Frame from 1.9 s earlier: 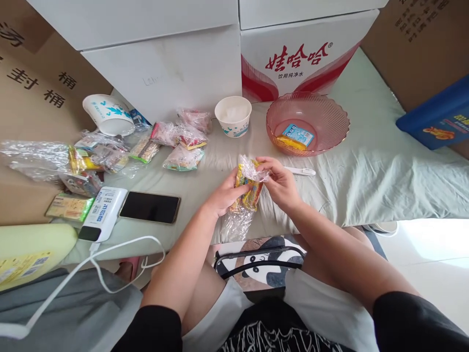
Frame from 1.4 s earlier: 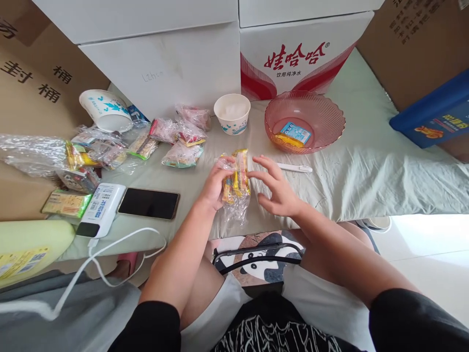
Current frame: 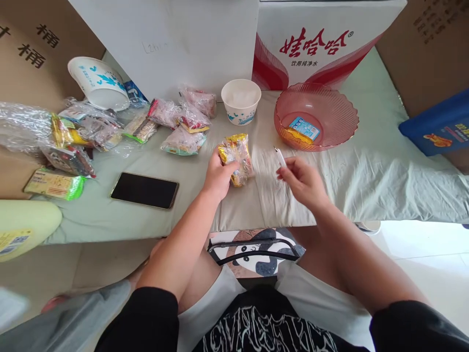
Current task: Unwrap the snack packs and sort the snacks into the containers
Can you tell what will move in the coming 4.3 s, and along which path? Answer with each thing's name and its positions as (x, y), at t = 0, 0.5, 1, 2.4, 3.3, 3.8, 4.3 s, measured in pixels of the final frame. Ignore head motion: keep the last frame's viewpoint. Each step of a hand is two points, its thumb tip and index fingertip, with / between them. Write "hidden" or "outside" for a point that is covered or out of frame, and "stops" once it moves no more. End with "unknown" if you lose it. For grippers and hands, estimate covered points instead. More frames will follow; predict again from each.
bunch of yellow snack bars: (237, 159) (239, 159) (215, 152) (245, 181) (244, 182) (245, 181) (248, 188)
clear plastic wrap: (238, 159) (240, 159) (217, 152) (233, 182) (229, 191) (228, 198) (231, 201)
white utility knife: (282, 160) (249, 168) (274, 162) (284, 163) stops
left hand: (244, 163)/(228, 144) (247, 160)/(235, 146) (219, 151)/(210, 132) (224, 161)/(224, 169) (217, 153)/(219, 164) (231, 179)/(224, 176) (233, 168)/(232, 174)
right hand: (275, 169)/(276, 170) (249, 175)/(255, 188) (276, 171)/(279, 178) (263, 188)/(254, 186) (264, 193)/(249, 189) (260, 194)/(249, 197) (251, 188)/(233, 178)

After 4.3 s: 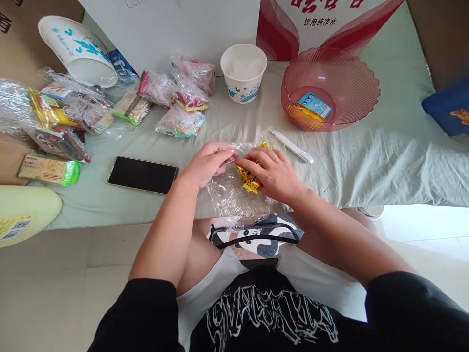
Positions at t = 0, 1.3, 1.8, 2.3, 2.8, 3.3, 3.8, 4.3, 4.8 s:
bunch of yellow snack bars: (251, 173) hidden (318, 104) stops
clear plastic wrap: (233, 186) (232, 140) (238, 127) (270, 131) (257, 147) (269, 157) (253, 152) (255, 164) (256, 162)
left hand: (235, 150)/(234, 157) (225, 140)/(226, 144) (237, 145)/(237, 152) (226, 136)/(219, 140) (216, 133)/(214, 140) (246, 175)/(244, 151) (226, 146)/(214, 121) (202, 132)/(210, 129) (210, 132)/(212, 133)

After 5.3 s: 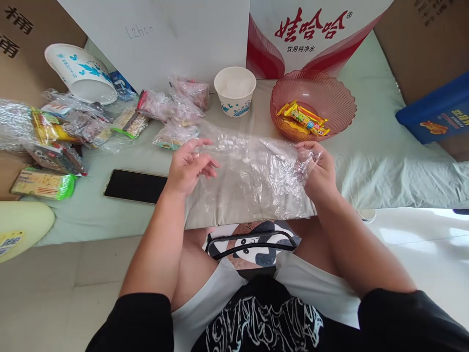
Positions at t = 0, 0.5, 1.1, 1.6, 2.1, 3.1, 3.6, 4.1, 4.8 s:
clear plastic wrap: (253, 171) (252, 181) (261, 212) (247, 191) (261, 182) (255, 175) (260, 158) (258, 174) hidden
left hand: (212, 150)/(210, 147) (197, 141)/(204, 158) (231, 185)/(238, 158) (253, 171)/(249, 165) (235, 158)/(233, 164) (228, 154)/(229, 171) (259, 177)/(253, 158) (255, 168)/(252, 172) (227, 156)/(228, 164)
right hand: (297, 144)/(296, 151) (328, 142)/(312, 160) (267, 180)/(256, 183) (256, 174)/(260, 169) (289, 151)/(282, 155) (289, 152)/(278, 172) (262, 173)/(269, 174) (260, 179)/(264, 171) (218, 88)/(226, 94)

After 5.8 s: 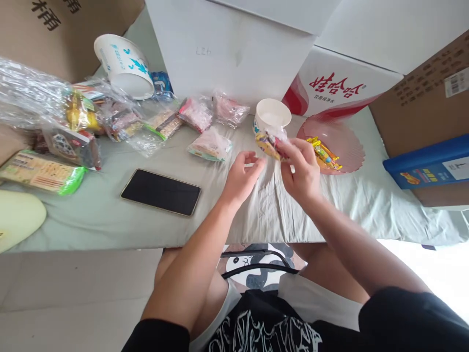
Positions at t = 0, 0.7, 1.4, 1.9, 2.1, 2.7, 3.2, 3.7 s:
white utility knife: (305, 176) (305, 176) (305, 176) (305, 176) (305, 176) (305, 176) (309, 178) (293, 183)
bunch of red snack packets: (270, 143) (286, 187) (289, 182) (284, 184) (284, 185) (280, 172) (268, 164) (251, 146)
clear plastic wrap: (271, 140) (288, 187) (291, 184) (293, 192) (290, 194) (283, 175) (270, 164) (253, 144)
left hand: (264, 160)/(259, 160) (293, 178)/(284, 170) (295, 181)/(279, 171) (291, 188)/(284, 182) (292, 189)/(286, 181) (283, 180)/(277, 170) (277, 178)/(261, 153) (260, 158)/(238, 141)
right hand: (281, 162)/(269, 146) (296, 193)/(299, 191) (292, 192)/(293, 176) (326, 188)/(294, 172) (292, 191)/(291, 177) (308, 185)/(310, 175) (320, 191)/(307, 194) (301, 191)/(296, 199)

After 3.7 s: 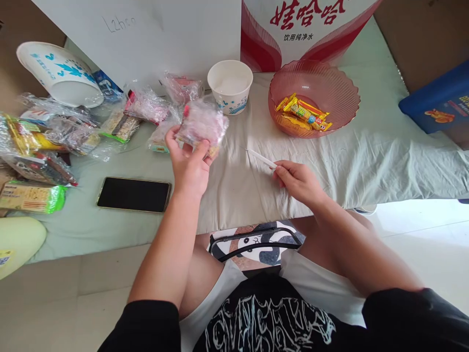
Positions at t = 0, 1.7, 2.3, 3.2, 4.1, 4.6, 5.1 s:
white utility knife: (264, 160) (282, 153) stops
bunch of red snack packets: (202, 129) (244, 164) (243, 174) (251, 175) (292, 80) (285, 92) (285, 92)
clear plastic wrap: (203, 126) (227, 154) (240, 187) (236, 195) (229, 161) (246, 180) (239, 205)
left hand: (210, 142)/(185, 127) (209, 158)/(207, 140) (221, 193)/(220, 199) (226, 170)/(234, 167) (219, 167)/(227, 167) (235, 174)/(237, 182) (225, 157)/(223, 177)
right hand: (275, 167)/(273, 177) (294, 162)/(288, 149) (275, 194)/(273, 198) (252, 183)/(242, 164) (302, 93)/(301, 77) (262, 179)/(260, 176) (277, 177)/(277, 139)

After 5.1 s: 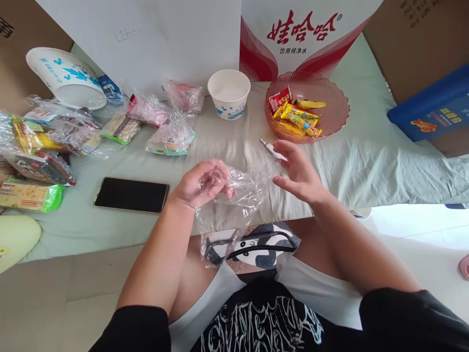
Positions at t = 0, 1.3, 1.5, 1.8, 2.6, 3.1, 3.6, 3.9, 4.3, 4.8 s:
clear plastic wrap: (234, 205) (251, 175) (244, 171) (237, 182) (243, 185) (282, 235) (255, 174) (255, 169) (244, 197) (250, 190)
left hand: (222, 159)/(220, 179) (221, 161)/(216, 160) (211, 159)/(207, 157) (198, 158)/(196, 157) (197, 156)/(193, 162) (225, 191)/(229, 174) (248, 183)/(252, 171) (262, 196)/(247, 154) (232, 164)/(235, 166) (228, 169)/(230, 178)
right hand: (272, 180)/(272, 144) (276, 160)/(282, 149) (280, 156)/(284, 157) (287, 159)/(285, 156) (292, 162)/(300, 165) (268, 190)/(252, 189) (256, 175)/(261, 177) (262, 170)/(266, 173) (257, 173)/(264, 173) (274, 161)/(277, 162)

